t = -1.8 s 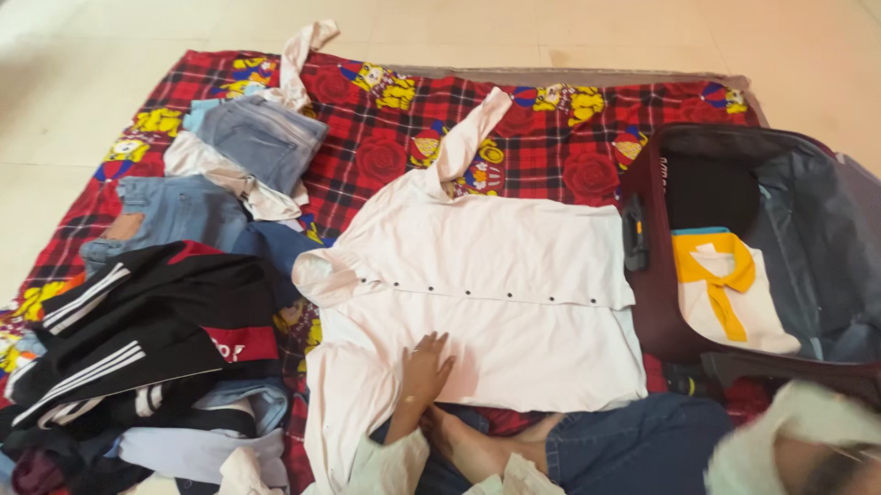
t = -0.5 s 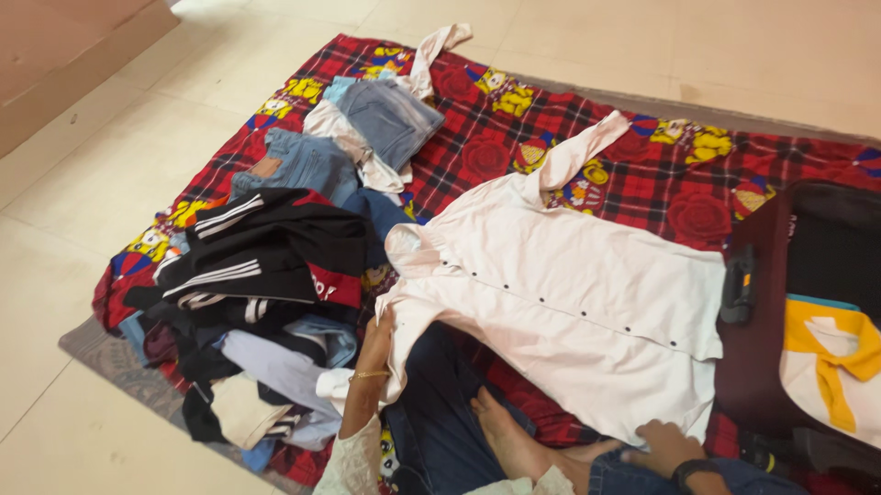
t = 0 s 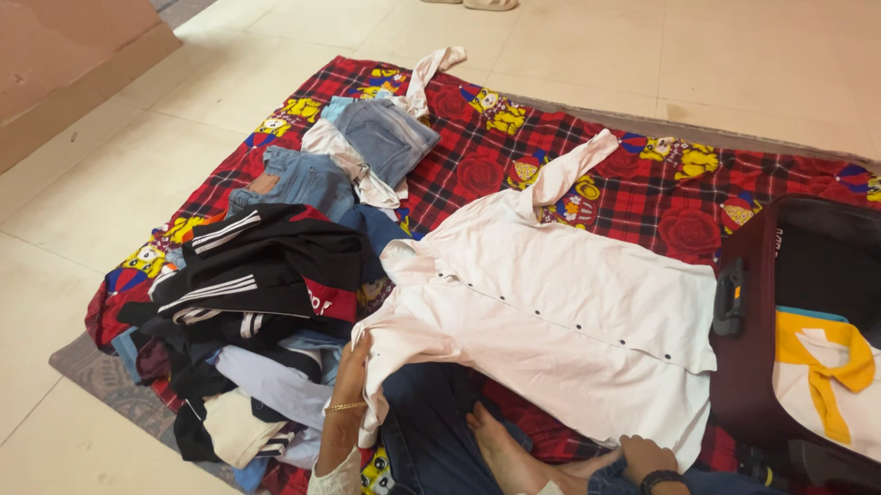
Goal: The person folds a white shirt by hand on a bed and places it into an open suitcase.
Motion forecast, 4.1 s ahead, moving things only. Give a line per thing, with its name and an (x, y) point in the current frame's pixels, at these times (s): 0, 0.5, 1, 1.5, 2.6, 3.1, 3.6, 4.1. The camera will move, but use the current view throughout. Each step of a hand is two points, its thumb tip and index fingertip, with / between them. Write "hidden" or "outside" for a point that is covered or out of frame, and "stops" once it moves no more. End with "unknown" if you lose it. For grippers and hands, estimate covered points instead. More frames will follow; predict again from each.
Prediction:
white button-up shirt: (540, 313) (540, 312) (537, 314) (536, 320) (531, 244) (537, 384) (502, 388) (550, 252)
left hand: (365, 331)/(380, 330) (355, 326)/(371, 325) (358, 331)/(371, 328) (353, 333)/(369, 329) (214, 105)/(140, 84) (264, 30)/outside (421, 108)/(407, 77) (465, 195)/(458, 175)
right hand: (621, 462)/(619, 444) (638, 454)/(627, 438) (549, 446)/(551, 397) (598, 435)/(599, 413) (509, 434)/(505, 420) (565, 426)/(563, 412) (730, 333)/(729, 325) (638, 300)/(648, 274)

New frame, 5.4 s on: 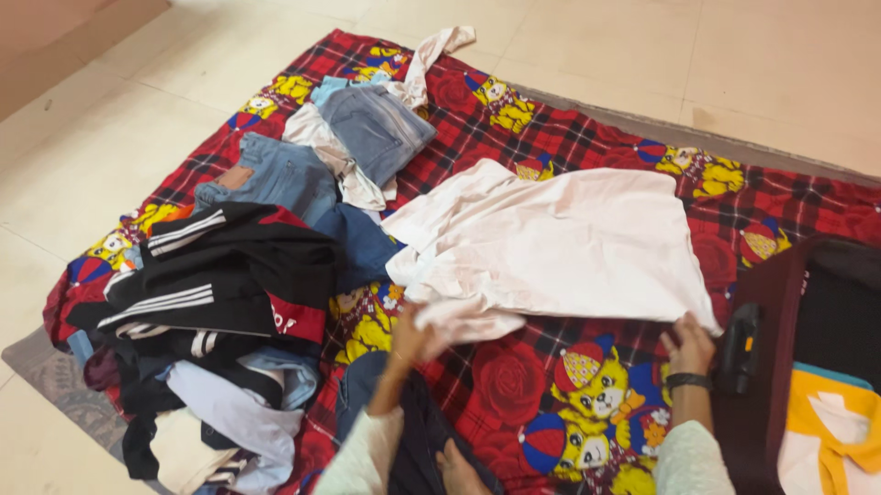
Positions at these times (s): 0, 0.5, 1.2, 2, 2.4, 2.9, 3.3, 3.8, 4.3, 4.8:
white button-up shirt: (551, 252) (548, 292) (539, 357) (534, 336) (534, 336) (515, 329) (525, 349) (535, 345) (533, 342) (519, 349)
left hand: (430, 324)/(423, 305) (346, 283)/(343, 247) (376, 327)/(376, 335) (367, 254)/(355, 243) (437, 368)/(441, 320) (446, 419)/(456, 380) (462, 434)/(461, 412) (488, 450)/(480, 440) (522, 421)/(529, 384) (508, 396)/(505, 361)
right hand: (681, 316)/(688, 303) (758, 401)/(770, 378) (620, 486)/(640, 457) (500, 469)/(500, 427) (524, 468)/(530, 428) (586, 444)/(612, 418) (607, 437)/(641, 421) (648, 441)/(688, 436) (621, 422)/(657, 405) (558, 379)/(577, 352)

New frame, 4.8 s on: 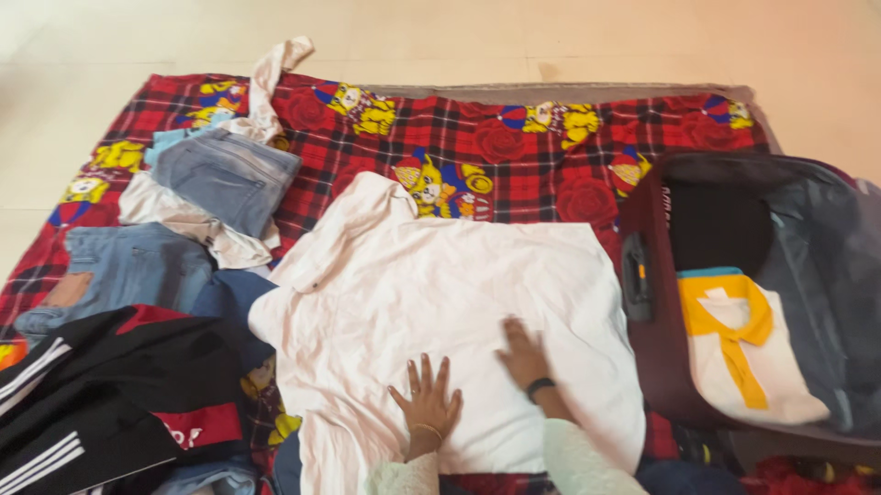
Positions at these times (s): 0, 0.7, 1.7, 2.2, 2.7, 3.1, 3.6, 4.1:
white button-up shirt: (452, 341) (456, 331) (445, 330) (453, 317) (456, 311) (449, 312) (458, 328) (453, 334)
left hand: (456, 392)/(442, 359) (460, 392)/(444, 358) (457, 374)/(445, 351) (456, 367)/(442, 346) (460, 376)/(446, 351) (455, 384)/(439, 351) (464, 422)/(452, 380) (474, 441)/(470, 390)
right hand: (498, 353)/(506, 320) (459, 312)/(461, 281) (372, 278)/(367, 252) (545, 256)/(567, 234) (540, 266)/(560, 241) (484, 358)/(494, 321) (517, 399)/(535, 362) (552, 419)/(577, 367)

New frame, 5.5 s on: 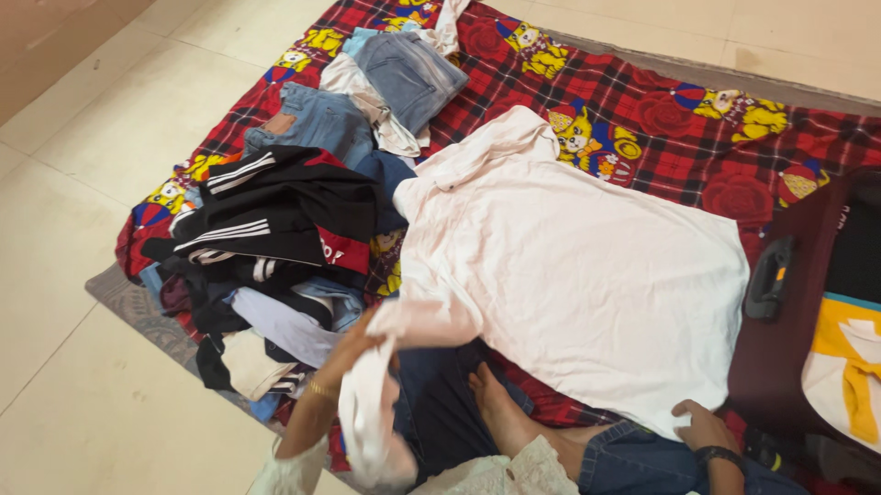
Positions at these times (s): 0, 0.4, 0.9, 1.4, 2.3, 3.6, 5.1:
white button-up shirt: (564, 272) (583, 243) (579, 248) (580, 233) (562, 256) (550, 266) (553, 272)
left hand: (382, 341)/(389, 314) (427, 175)/(442, 177) (488, 145)/(485, 148) (431, 251)/(426, 239) (396, 247)/(391, 247) (540, 353)/(551, 319) (504, 314)/(498, 289)
right hand: (673, 426)/(674, 406) (732, 340)/(729, 329) (708, 331)/(727, 327) (700, 352)/(736, 357) (705, 393)/(723, 400) (598, 355)/(622, 328) (646, 358)/(686, 344)

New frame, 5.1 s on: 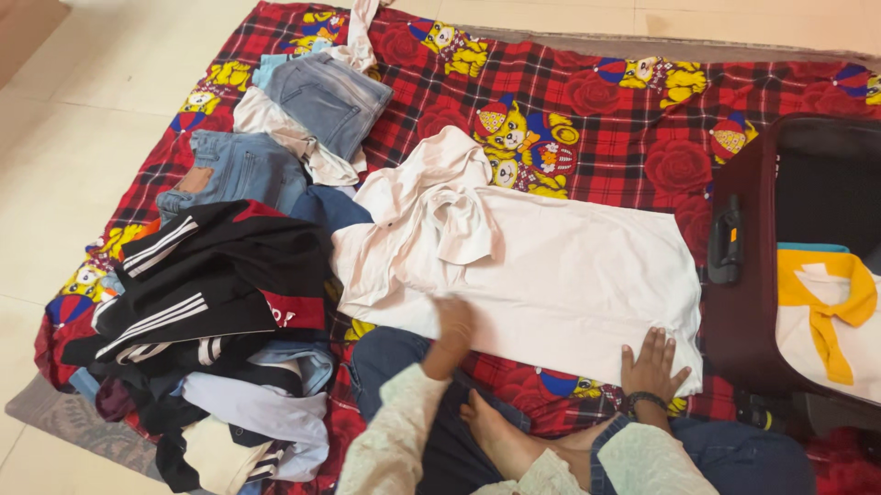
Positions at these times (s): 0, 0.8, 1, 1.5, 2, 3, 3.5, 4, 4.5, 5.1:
left hand: (476, 324)/(465, 299) (430, 322)/(425, 279) (436, 324)/(428, 278) (436, 327)/(425, 280) (496, 323)/(494, 280) (478, 336)/(465, 301) (482, 336)/(467, 300) (480, 339)/(464, 303) (609, 378)/(610, 335) (498, 325)/(509, 298)
right hand: (622, 340)/(656, 318) (609, 330)/(645, 311) (542, 319)/(568, 294) (549, 333)/(568, 300) (618, 334)/(652, 314) (618, 343)/(652, 323) (477, 338)/(488, 310) (616, 335)/(646, 312) stops

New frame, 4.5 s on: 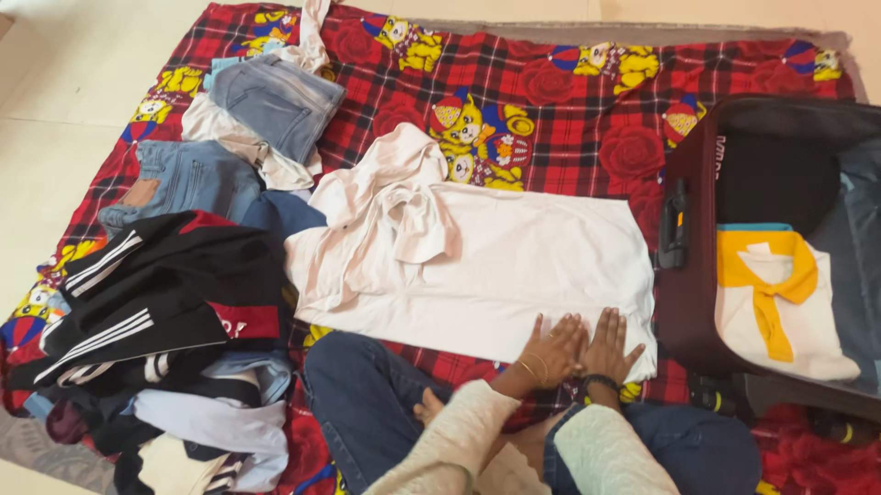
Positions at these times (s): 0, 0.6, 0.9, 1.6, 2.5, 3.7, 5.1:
left hand: (576, 366)/(576, 324) (466, 320)/(476, 293) (456, 315)/(464, 287) (456, 315)/(463, 287) (598, 357)/(607, 322) (504, 339)/(501, 301) (498, 335)/(498, 299)
right hand: (582, 327)/(610, 304) (581, 326)/(610, 303) (580, 320)/(612, 298) (519, 321)/(534, 291) (570, 330)/(600, 303) (576, 321)/(604, 295) (580, 318)/(610, 290)

